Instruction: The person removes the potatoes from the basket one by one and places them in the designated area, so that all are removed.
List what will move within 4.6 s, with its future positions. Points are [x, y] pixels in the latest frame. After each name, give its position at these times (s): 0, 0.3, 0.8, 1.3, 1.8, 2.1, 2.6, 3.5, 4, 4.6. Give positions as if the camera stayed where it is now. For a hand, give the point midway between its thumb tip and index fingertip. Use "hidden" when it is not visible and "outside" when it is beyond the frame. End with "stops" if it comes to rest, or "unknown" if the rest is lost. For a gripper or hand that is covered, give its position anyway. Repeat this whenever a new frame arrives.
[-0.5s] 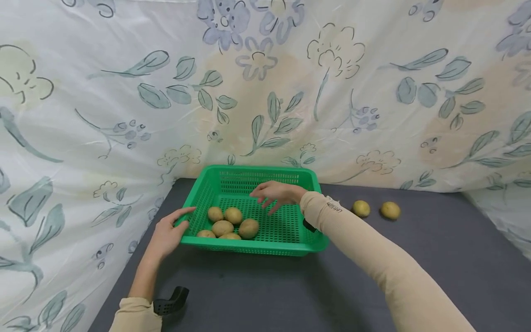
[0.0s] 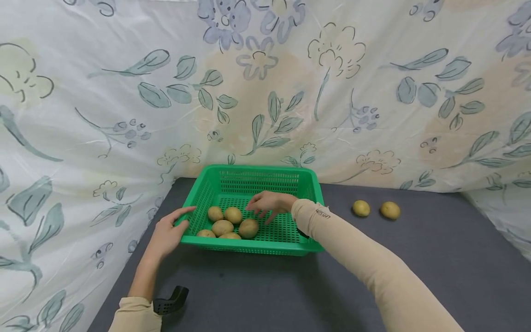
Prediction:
brown oval potato: [248, 228] [248, 228] [249, 228] [250, 229] [248, 230] [247, 230] [248, 228] [271, 194] [280, 187] [297, 177]
right hand: [247, 210] [245, 216] [243, 224] [244, 227] [242, 229] [241, 230] [243, 226] [267, 191] [277, 182] [296, 171]

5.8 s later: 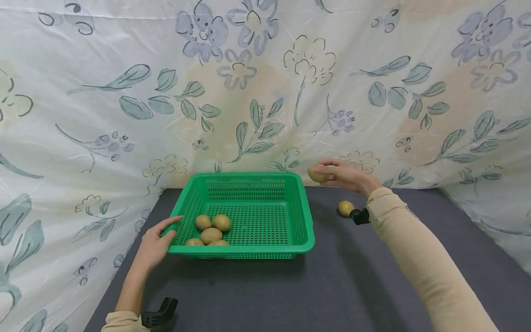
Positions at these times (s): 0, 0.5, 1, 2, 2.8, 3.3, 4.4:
brown oval potato: [319, 173] [334, 172] [348, 172] [375, 180] [396, 192] [399, 202] [396, 207]
right hand: [320, 167] [336, 166] [350, 167] [376, 173] [397, 185] [401, 195] [401, 202]

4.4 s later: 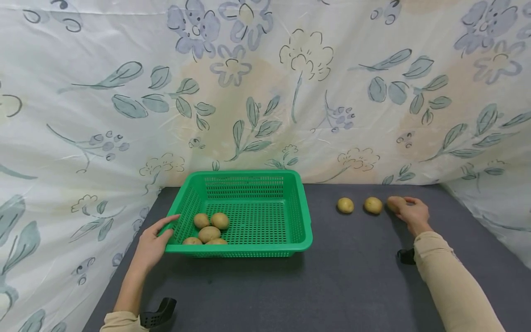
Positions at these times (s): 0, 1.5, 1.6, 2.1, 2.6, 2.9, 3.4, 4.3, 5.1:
right hand: [402, 200] [407, 198] [409, 196] [416, 177] [409, 171] [399, 169] [379, 161] [338, 156] [308, 140]

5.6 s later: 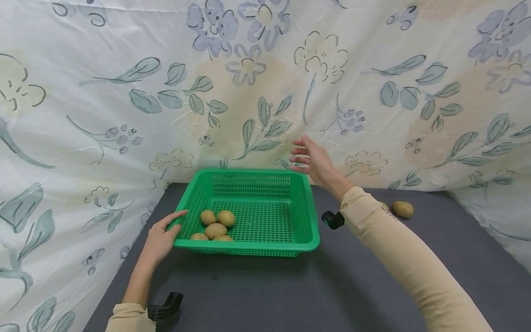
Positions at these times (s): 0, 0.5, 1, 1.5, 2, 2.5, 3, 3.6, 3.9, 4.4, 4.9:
right hand: [300, 139] [285, 144] [277, 150] [266, 159] [254, 168] [244, 177] [236, 191] [228, 202] [225, 205] [220, 210] [220, 214]

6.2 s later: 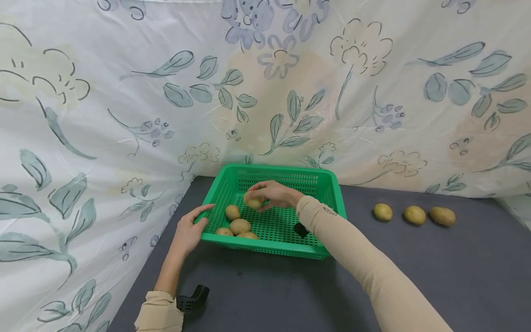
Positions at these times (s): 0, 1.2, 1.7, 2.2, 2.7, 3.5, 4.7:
yellowish round potato: [253, 199] [284, 165] [307, 157] [330, 158] [351, 168] [358, 195] [354, 205]
right hand: [249, 196] [283, 158] [307, 149] [332, 149] [354, 160] [360, 188] [357, 199]

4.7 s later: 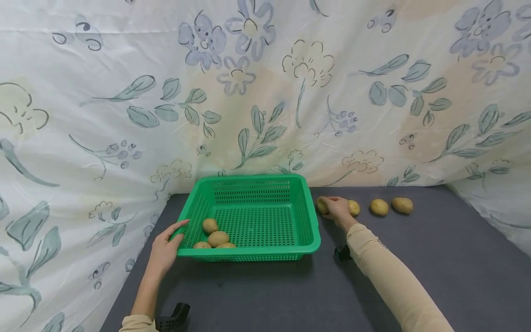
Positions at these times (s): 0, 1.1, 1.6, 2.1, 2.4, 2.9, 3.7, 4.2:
yellowish round potato: [324, 205] [330, 206] [335, 206] stops
right hand: [326, 199] [337, 194] [344, 186] [349, 184] [345, 183] [344, 178] [335, 160] [316, 158]

